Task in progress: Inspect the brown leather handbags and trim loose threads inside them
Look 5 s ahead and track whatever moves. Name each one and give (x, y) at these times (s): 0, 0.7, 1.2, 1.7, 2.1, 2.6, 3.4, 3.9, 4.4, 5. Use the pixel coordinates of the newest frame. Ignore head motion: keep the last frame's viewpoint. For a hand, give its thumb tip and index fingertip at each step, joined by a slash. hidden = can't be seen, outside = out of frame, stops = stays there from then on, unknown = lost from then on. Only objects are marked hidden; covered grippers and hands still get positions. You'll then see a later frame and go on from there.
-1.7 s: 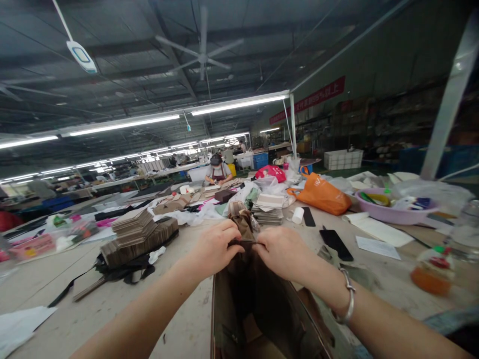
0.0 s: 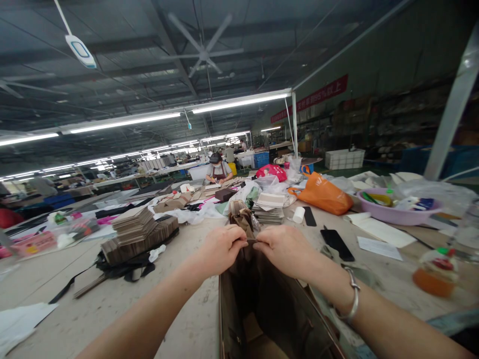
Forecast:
brown leather handbag: (266, 306) (266, 306) (261, 302) (259, 301) (262, 300) (254, 301) (246, 304) (248, 305) (252, 302) (253, 302)
left hand: (245, 241)/(245, 246) (242, 240)/(245, 233) (238, 243)/(237, 245) (237, 243)/(239, 244) (233, 249)/(232, 245) (231, 258)/(219, 258) (233, 258)/(241, 252) (233, 254)/(240, 252) (235, 255)/(238, 251) (238, 250)/(238, 244)
right hand: (257, 245)/(264, 249) (255, 245)/(262, 249) (254, 238)/(258, 242) (245, 245)/(252, 244) (249, 242)/(254, 245) (242, 244)/(252, 246) (247, 246)/(249, 248) (249, 245)/(248, 243) (245, 239)/(246, 239) (245, 238)/(245, 241)

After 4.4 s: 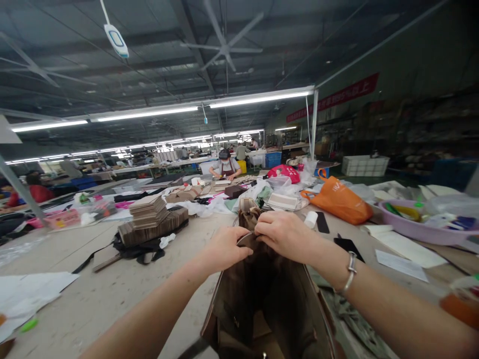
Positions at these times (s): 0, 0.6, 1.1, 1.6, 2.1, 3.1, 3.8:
brown leather handbag: (266, 301) (266, 301) (270, 301) (275, 299) (268, 297) (270, 296) (272, 291)
left hand: (249, 251)/(252, 248) (252, 247)/(252, 241) (256, 243)/(249, 248) (256, 238)/(251, 248) (256, 242)/(251, 249) (256, 238)/(248, 248) (252, 231)/(245, 239)
right hand: (261, 236)/(261, 237) (261, 236)/(260, 239) (269, 233)/(265, 236) (267, 240)/(263, 226) (265, 236)/(268, 241) (267, 235)/(271, 238) (293, 232)/(284, 221)

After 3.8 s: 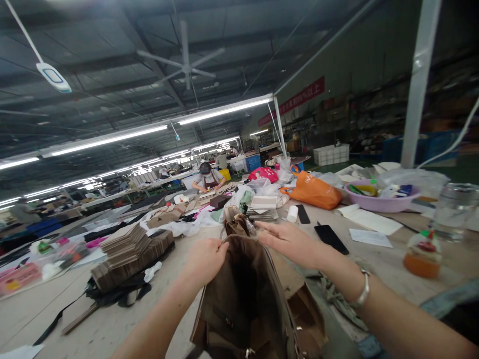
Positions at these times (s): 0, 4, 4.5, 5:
brown leather handbag: hidden hidden (271, 322) (283, 322)

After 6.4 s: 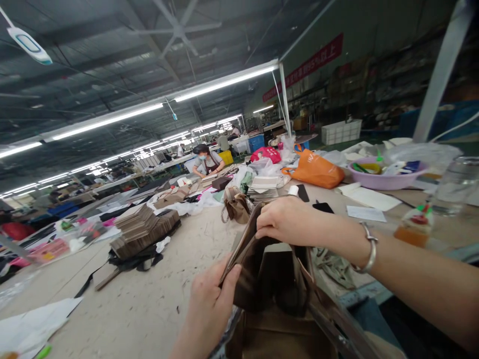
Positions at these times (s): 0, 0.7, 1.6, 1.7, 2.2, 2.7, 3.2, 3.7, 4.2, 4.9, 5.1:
brown leather handbag: (277, 289) (279, 284) (273, 278) (272, 279) (268, 274) (266, 268) (263, 262) (265, 256) (265, 254) (284, 262) (283, 259)
left hand: (237, 268)/(241, 257) (240, 267)/(241, 256) (234, 256)/(228, 272) (236, 258)/(228, 271) (245, 227)/(236, 242) (242, 227)/(230, 241) (255, 224)/(248, 226) (252, 212)/(245, 220) (261, 206)/(253, 215) (238, 230)/(235, 244) (237, 229)/(226, 251)
right hand: (258, 232)/(264, 233) (255, 224)/(262, 225) (255, 223)/(257, 226) (255, 223)/(258, 225) (254, 225)/(248, 212) (259, 208)/(259, 206) (259, 205)/(261, 206) (291, 202)/(285, 184) (315, 277)/(314, 223) (320, 220)/(301, 201) (305, 224)/(298, 207)

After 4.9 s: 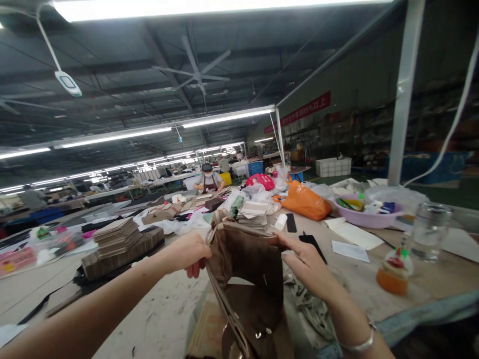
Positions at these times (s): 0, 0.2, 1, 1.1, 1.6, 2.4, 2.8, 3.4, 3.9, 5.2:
brown leather handbag: (247, 294) (246, 292) (235, 288) (232, 291) (229, 301) (227, 295) (228, 297) (229, 295) (231, 287) (228, 299)
left hand: (210, 255)/(202, 269) (207, 254)/(191, 276) (232, 237)/(226, 243) (229, 239)/(223, 246) (227, 241)/(220, 247) (226, 242)/(219, 245) (227, 241)/(221, 245) (227, 240)/(220, 245) (213, 269)/(215, 226) (188, 273)/(201, 228)
right hand: (286, 252)/(272, 231) (271, 255)/(269, 237) (265, 239)/(264, 246) (264, 241)/(264, 249) (255, 250)/(255, 231) (245, 245)/(256, 256) (241, 248)/(247, 247) (234, 244)/(248, 249) (232, 236)/(240, 242) (259, 243)/(270, 251)

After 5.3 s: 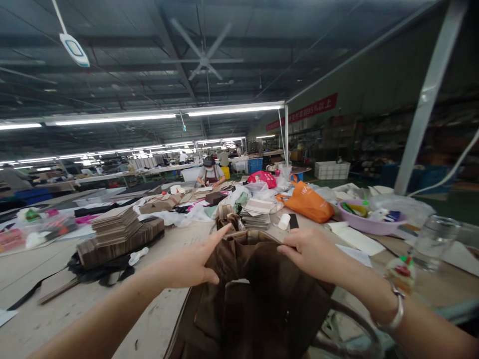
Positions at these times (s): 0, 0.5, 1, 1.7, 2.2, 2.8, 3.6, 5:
brown leather handbag: (254, 299) (269, 298) (262, 297) (259, 296) (260, 296) (260, 296) (260, 296) (249, 297)
left hand: (215, 277)/(228, 226) (247, 248)/(247, 254) (247, 249)/(241, 249) (245, 245)/(234, 251) (244, 244)/(234, 251) (242, 244)/(234, 249) (238, 242)/(233, 248) (233, 245)/(230, 240)
right hand: (281, 247)/(292, 257) (279, 250)/(287, 258) (277, 250)/(287, 258) (258, 245)/(277, 255) (260, 242)/(272, 252) (247, 237)/(265, 247) (245, 244)/(244, 235) (242, 242)/(240, 238)

